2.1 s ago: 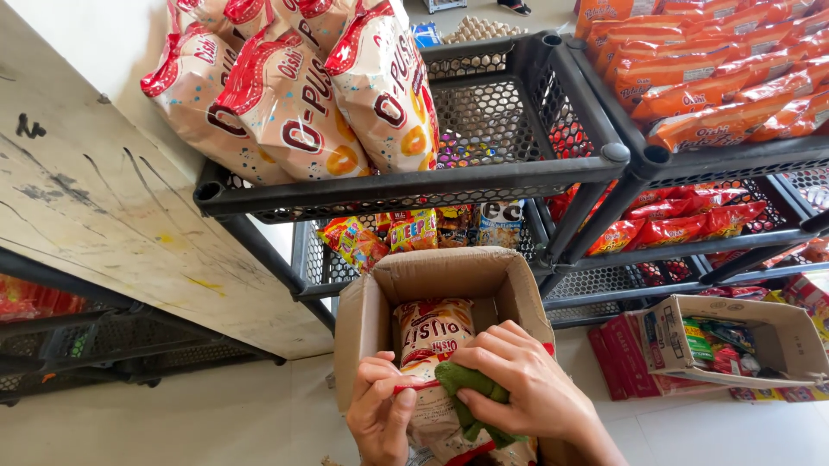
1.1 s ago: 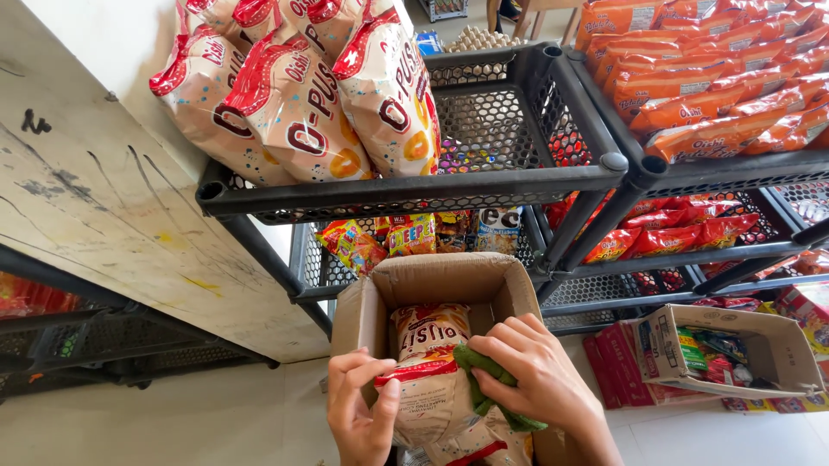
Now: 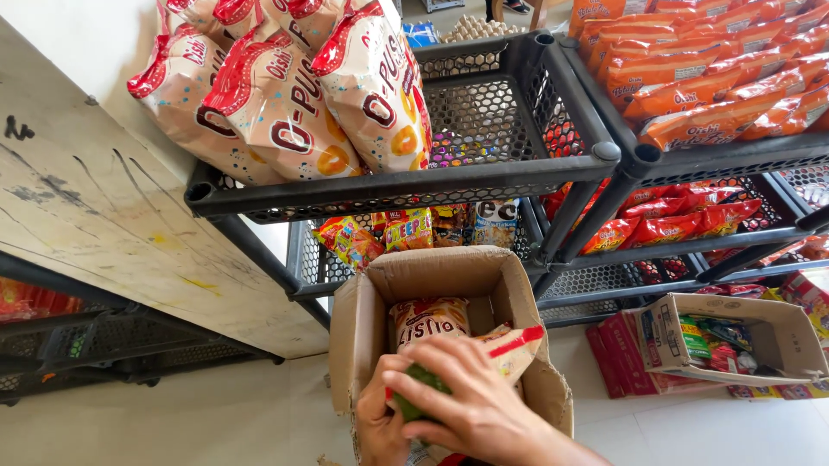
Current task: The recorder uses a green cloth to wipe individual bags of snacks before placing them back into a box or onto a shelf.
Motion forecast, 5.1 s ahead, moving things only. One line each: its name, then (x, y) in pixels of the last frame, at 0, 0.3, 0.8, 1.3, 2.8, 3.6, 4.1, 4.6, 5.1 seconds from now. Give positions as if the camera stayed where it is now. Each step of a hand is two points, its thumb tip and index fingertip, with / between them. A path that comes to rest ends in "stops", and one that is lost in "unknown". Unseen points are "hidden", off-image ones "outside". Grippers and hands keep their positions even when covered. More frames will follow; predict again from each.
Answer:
green cloth: (417, 391) (450, 408) (472, 378) (477, 397) (494, 369) (509, 390) (486, 370) (454, 367) (449, 369)
beige and red O-Pusit snack bag: (473, 382) (443, 397) (430, 399) (434, 406) (439, 404) (443, 408) (424, 384) (404, 426) (409, 406)
left hand: (412, 393)/(424, 372) (408, 386)/(420, 380) (390, 379)/(409, 374) (414, 392)/(418, 386) (405, 406)/(410, 397) (403, 412)/(407, 401) (355, 418)/(398, 370) (413, 414)/(430, 347) (410, 385)/(427, 334)
right hand: (403, 436)/(389, 372) (429, 390)/(419, 350) (449, 361)/(450, 326) (463, 377)/(457, 353) (490, 373)/(468, 349) (497, 373)/(493, 355) (489, 370)/(476, 348) (422, 408)/(409, 386) (457, 368)/(439, 342)

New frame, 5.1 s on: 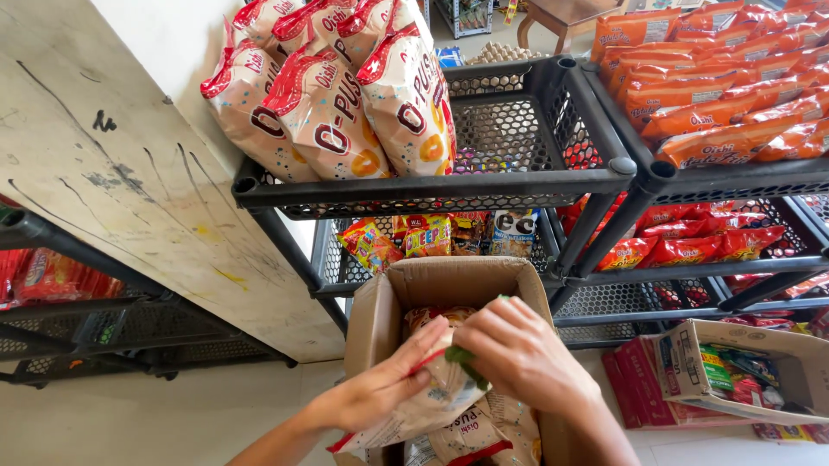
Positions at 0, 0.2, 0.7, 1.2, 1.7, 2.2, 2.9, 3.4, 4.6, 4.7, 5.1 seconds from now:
green cloth: (466, 361) (504, 333) (426, 373) (399, 383) (416, 371) (438, 360) (416, 367) (426, 360) (427, 366) (414, 374) (438, 367)
beige and red O-Pusit snack bag: (425, 395) (421, 365) (466, 358) (452, 355) (454, 359) (472, 373) (456, 367) (471, 378) (467, 379) (458, 374) (456, 381)
left hand: (427, 375)/(445, 329) (374, 332)/(392, 305) (397, 349)/(407, 328) (406, 357)/(428, 339) (381, 352)/(405, 336) (420, 376)/(422, 351) (379, 358)/(380, 321) (401, 368)/(408, 337) (399, 363)/(401, 328) (390, 358)/(393, 319) (397, 359)/(398, 323)
right hand: (473, 362)/(458, 335) (498, 318)/(500, 297) (406, 323)/(414, 298) (396, 384)/(383, 357) (403, 366)/(396, 341) (429, 332)/(422, 310) (411, 386)/(398, 367) (420, 364)/(410, 341) (420, 372)/(414, 340) (410, 393)/(401, 360) (427, 357)/(423, 327)

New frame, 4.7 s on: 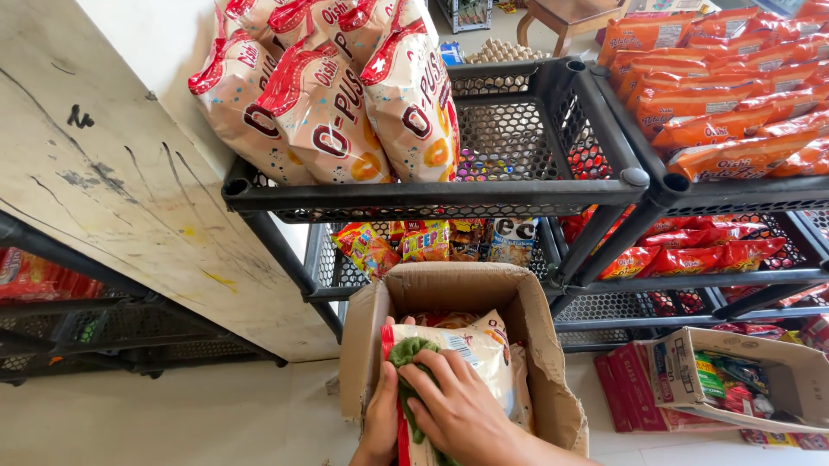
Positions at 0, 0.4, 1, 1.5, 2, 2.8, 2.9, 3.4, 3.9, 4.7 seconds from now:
green cloth: (414, 382) (439, 374) (423, 377) (417, 380) (428, 387) (452, 381) (457, 383) (471, 373) (421, 390) (468, 311)
beige and red O-Pusit snack bag: (459, 381) (457, 387) (461, 383) (461, 381) (471, 387) (479, 392) (480, 390) (481, 395) (424, 338) (403, 348)
left hand: (389, 363)/(392, 322) (396, 365)/(397, 326) (394, 365)/(394, 324) (396, 363)/(402, 324) (400, 367)/(404, 330) (429, 396)/(434, 366) (433, 398)/(433, 371) (452, 438)/(446, 366) (384, 396)/(405, 370) (390, 408)/(388, 363)
right hand: (411, 402)/(401, 367) (428, 364)/(424, 333) (417, 390)/(408, 353) (411, 406)/(406, 363) (414, 384)/(411, 351) (422, 377)/(424, 334) (426, 373)/(430, 346) (444, 357)/(456, 343) (412, 416)/(413, 377) (466, 307)/(467, 270)

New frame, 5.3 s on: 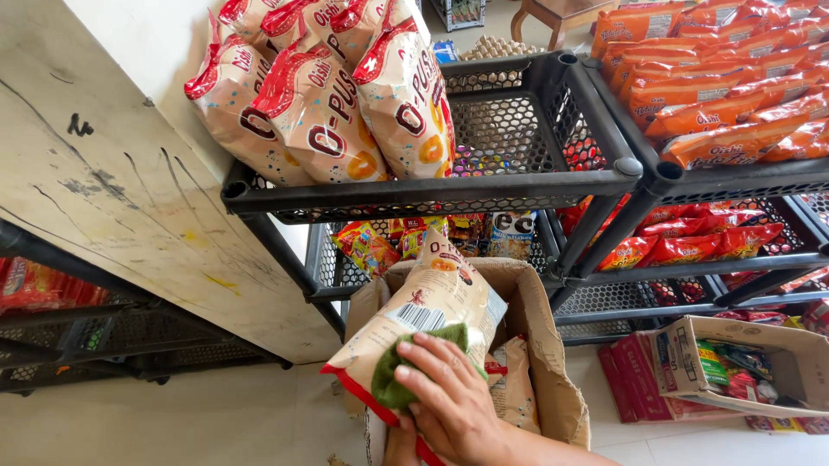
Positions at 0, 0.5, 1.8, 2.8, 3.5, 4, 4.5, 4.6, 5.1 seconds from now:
green cloth: (412, 368) (427, 334) (410, 357) (410, 360) (416, 369) (452, 349) (473, 333) (464, 337) (450, 328)
beige and red O-Pusit snack bag: (421, 334) (418, 354) (449, 355) (465, 352) (455, 349) (450, 354) (446, 361) (440, 353) (425, 354)
left hand: (391, 414)/(401, 387) (398, 409)/(406, 396) (430, 408)/(416, 358) (421, 405)/(427, 380) (420, 411)/(426, 393) (422, 408)/(422, 366) (421, 411)/(420, 368) (411, 408)/(413, 384) (385, 397)/(394, 372)
right hand: (408, 403)/(396, 368) (424, 362)/(411, 331) (413, 381)/(396, 353) (409, 394)/(392, 364) (418, 399)/(405, 368) (455, 360)/(441, 337) (472, 331)/(463, 301) (464, 346)/(456, 312) (450, 341)/(445, 312)

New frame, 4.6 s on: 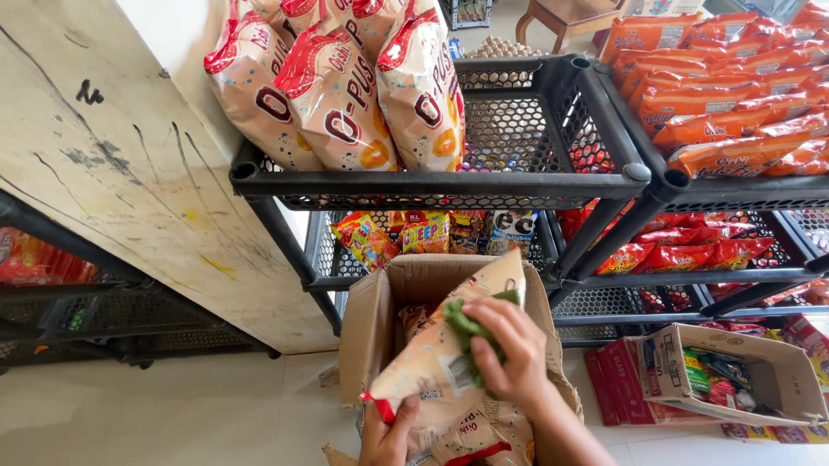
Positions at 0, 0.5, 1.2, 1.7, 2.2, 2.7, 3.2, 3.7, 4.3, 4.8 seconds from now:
green cloth: (474, 331) (459, 322) (424, 345) (397, 380) (419, 360) (445, 328) (448, 319) (474, 308) (486, 302) (479, 305)
beige and red O-Pusit snack bag: (443, 347) (426, 347) (418, 337) (408, 326) (412, 324) (406, 325) (411, 329) (417, 330) stops
left hand: (412, 400)/(414, 376) (385, 388)/(393, 364) (368, 373)/(384, 354) (350, 367)/(371, 356) (350, 361)/(368, 342) (354, 364)/(371, 342) (369, 374)/(371, 351) (375, 376)/(377, 357) (388, 383)/(386, 357) (386, 384)/(382, 359)
right hand: (473, 341)/(467, 307) (459, 335)/(456, 305) (420, 372)/(413, 340) (391, 430)/(375, 399) (412, 395)/(409, 366) (439, 355)/(436, 328) (445, 342)/(442, 314) (478, 314)/(476, 285) (493, 299)/(491, 274) (483, 305)/(479, 280)

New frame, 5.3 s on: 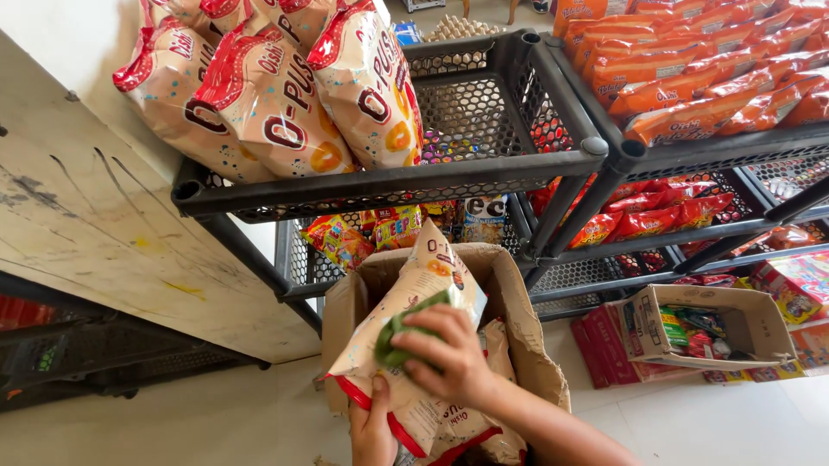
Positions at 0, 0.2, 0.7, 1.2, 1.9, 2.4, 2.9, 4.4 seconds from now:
green cloth: (407, 334) (435, 305) (435, 313) (414, 365) (419, 313) (387, 369) (421, 322) (502, 287)
beige and red O-Pusit snack bag: (407, 339) (413, 344) (431, 339) (444, 334) (404, 360) (409, 351) (401, 359) (418, 372)
left hand: (378, 384)/(384, 362) (389, 385)/(394, 368) (410, 385)/(418, 376) (416, 396)/(410, 360) (358, 401)/(365, 380) (349, 396)/(359, 376) (358, 402)/(364, 380) (346, 414)/(368, 390)
right hand: (403, 362)/(396, 338) (436, 309)/(430, 288) (434, 302)/(425, 287) (412, 347)/(390, 338) (421, 325)/(418, 298) (394, 386)/(384, 350) (424, 330)/(418, 302) (500, 276)/(498, 261)

